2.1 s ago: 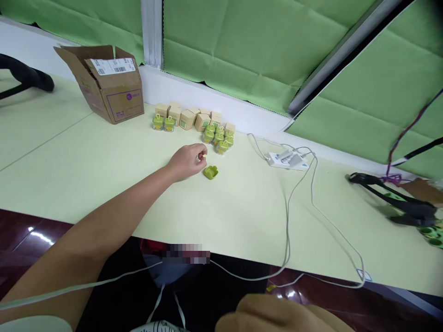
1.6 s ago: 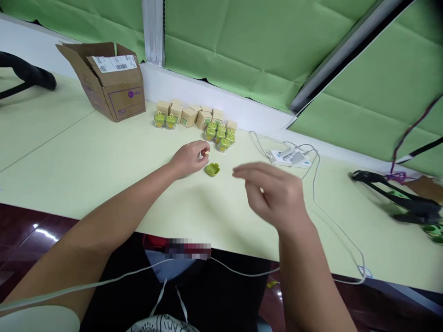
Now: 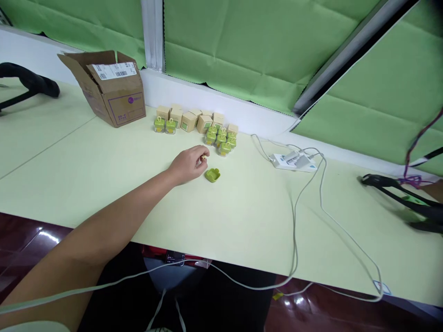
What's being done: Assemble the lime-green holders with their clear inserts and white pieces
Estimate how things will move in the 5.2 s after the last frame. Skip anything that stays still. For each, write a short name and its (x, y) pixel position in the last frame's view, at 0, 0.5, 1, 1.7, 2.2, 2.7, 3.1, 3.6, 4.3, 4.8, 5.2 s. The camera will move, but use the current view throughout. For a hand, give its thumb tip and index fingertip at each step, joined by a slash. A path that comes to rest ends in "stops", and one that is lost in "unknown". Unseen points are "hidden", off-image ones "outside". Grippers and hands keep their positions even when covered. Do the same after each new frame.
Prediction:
lime-green holder cap: (212, 174) (212, 174) (212, 174) (212, 174) (216, 175) (214, 178) (212, 169) (215, 162) (215, 160) stops
small yellow loop pin: (204, 158) (205, 157) (203, 155) (219, 159) (230, 161) (228, 162) (222, 160) hidden hidden hidden hidden
left hand: (204, 161)/(207, 159) (204, 161)/(206, 159) (203, 159)/(205, 156) (210, 167)/(211, 157) (212, 182)/(213, 184) (215, 186)/(214, 177) (214, 176)/(214, 168) (215, 172)/(216, 158) (217, 167)/(216, 154) (218, 165)/(216, 152) (213, 163)/(216, 150)

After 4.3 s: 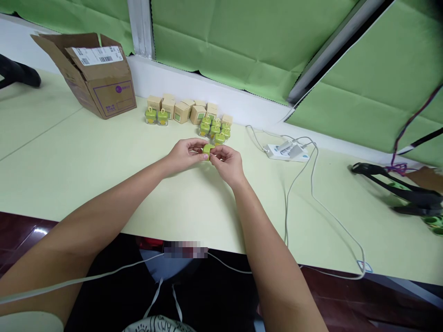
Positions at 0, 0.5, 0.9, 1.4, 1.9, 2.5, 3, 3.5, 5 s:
right hand: (208, 154)/(209, 153) (207, 150)/(211, 150) (208, 150)/(208, 150) (209, 152)/(205, 152) (210, 156)/(201, 154) (208, 155)/(202, 155) (209, 153)/(203, 151) (208, 154)/(203, 153) (205, 157)/(205, 145)

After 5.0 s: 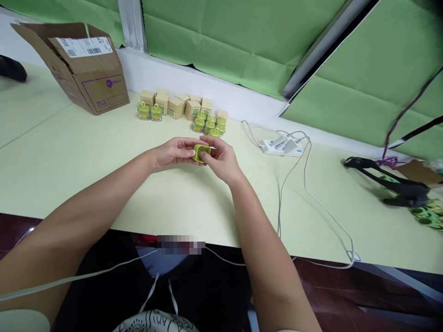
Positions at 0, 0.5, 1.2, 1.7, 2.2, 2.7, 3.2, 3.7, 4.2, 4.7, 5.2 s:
lime-green holder cap: (201, 153) (203, 149) (205, 145) (205, 146) (194, 132) (201, 149) (205, 151) (204, 149) (186, 123) (185, 128) (188, 130)
white plastic piece: hidden hidden hidden hidden (188, 152) (188, 152) (188, 152) (188, 152) (188, 152) (191, 154) (202, 147)
left hand: (197, 154)/(208, 146) (200, 148)/(208, 141) (206, 147)/(204, 141) (205, 149)/(204, 143) (196, 136)/(193, 132) (205, 148)/(198, 144) (206, 149)/(201, 146) (204, 148)/(199, 145) (184, 126)/(180, 123) (184, 132)/(182, 128) (188, 130)/(186, 130)
right hand: (198, 152)/(199, 140) (201, 147)/(203, 136) (201, 143)/(205, 137) (201, 146)/(204, 138) (210, 134)/(208, 135) (212, 131)/(204, 145) (218, 128)/(202, 145) (213, 129)/(202, 144) (193, 153)/(195, 147) (189, 157)/(191, 150) (201, 142)/(204, 140)

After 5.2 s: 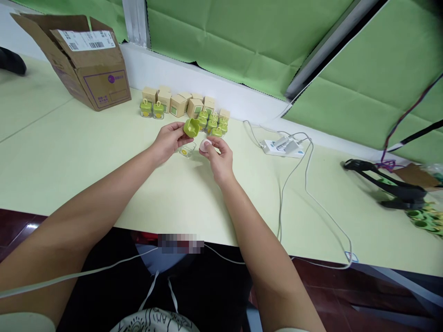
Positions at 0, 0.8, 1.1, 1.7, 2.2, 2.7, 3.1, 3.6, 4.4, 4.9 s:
lime-green holder cap: (191, 128) (197, 138) (196, 137) (196, 135) (197, 136) (198, 139) stops
left hand: (191, 128)/(189, 128) (202, 132)/(197, 136) (200, 132)/(197, 135) (195, 134)/(196, 132) (193, 132)/(197, 131) (193, 134)/(198, 132) (196, 133)/(199, 133) (205, 132)/(203, 132) (206, 133)/(205, 136) (204, 134)/(205, 137)

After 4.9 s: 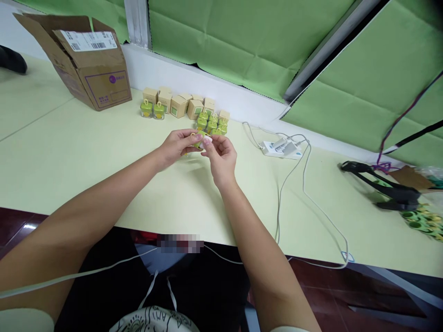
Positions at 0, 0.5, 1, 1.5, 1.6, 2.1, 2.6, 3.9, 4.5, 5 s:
lime-green holder cap: (199, 140) (195, 138) (196, 138) (197, 141) (197, 138) (173, 126) (189, 143) (197, 143) (199, 148) (203, 149)
small yellow loop pin: (193, 135) (190, 131) (190, 132) (192, 134) (191, 133) (167, 122) (182, 136) (191, 139) (194, 143) (200, 143)
white plastic piece: (208, 139) (202, 138) (202, 139) (204, 143) (204, 140) (179, 126) (196, 144) (199, 149) hidden hidden
clear plastic cup: (188, 152) (188, 152) (188, 152) (188, 152) (188, 152) (188, 152) (194, 155) (203, 154) stops
left hand: (204, 135)/(205, 138) (202, 132)/(200, 134) (202, 132)/(201, 136) (204, 134)/(203, 138) (204, 133)/(202, 136) (179, 118)/(174, 125) (198, 136)/(190, 140) (204, 148)/(199, 141) (204, 156)/(203, 145) (207, 150)/(205, 155)
right hand: (205, 139)/(210, 138) (206, 142)/(205, 138) (212, 138)/(206, 143) (210, 144)/(207, 151) (209, 149)/(204, 151) (213, 155)/(212, 157) (186, 162)/(196, 144) (195, 157)/(200, 148) (196, 158)/(197, 149) (195, 156)/(197, 143)

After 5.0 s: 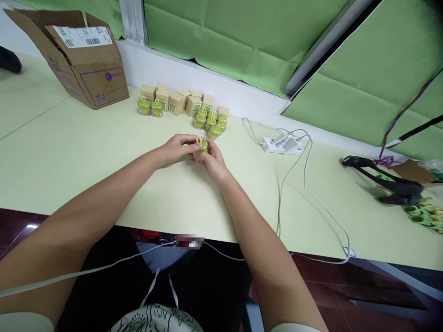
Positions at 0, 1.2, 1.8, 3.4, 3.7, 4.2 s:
lime-green holder cap: (202, 146) (194, 144) hidden (214, 130) stops
clear plastic cup: (201, 154) (200, 152) hidden (212, 136) stops
assembled lime-green holder: (144, 106) (144, 106) (144, 106) (158, 121) (171, 132) (171, 132)
assembled lime-green holder: (156, 108) (156, 108) (156, 108) hidden (181, 135) (195, 151)
left hand: (206, 147)/(205, 152) (197, 148)/(199, 143) (186, 142)/(189, 140) (190, 153)/(189, 156) (194, 164)/(194, 166) (193, 163)/(191, 151)
right hand: (194, 153)/(196, 140) (193, 153)/(194, 144) (205, 135)/(206, 130) (158, 128)/(154, 115) (177, 141)/(171, 120) (195, 148)/(194, 141)

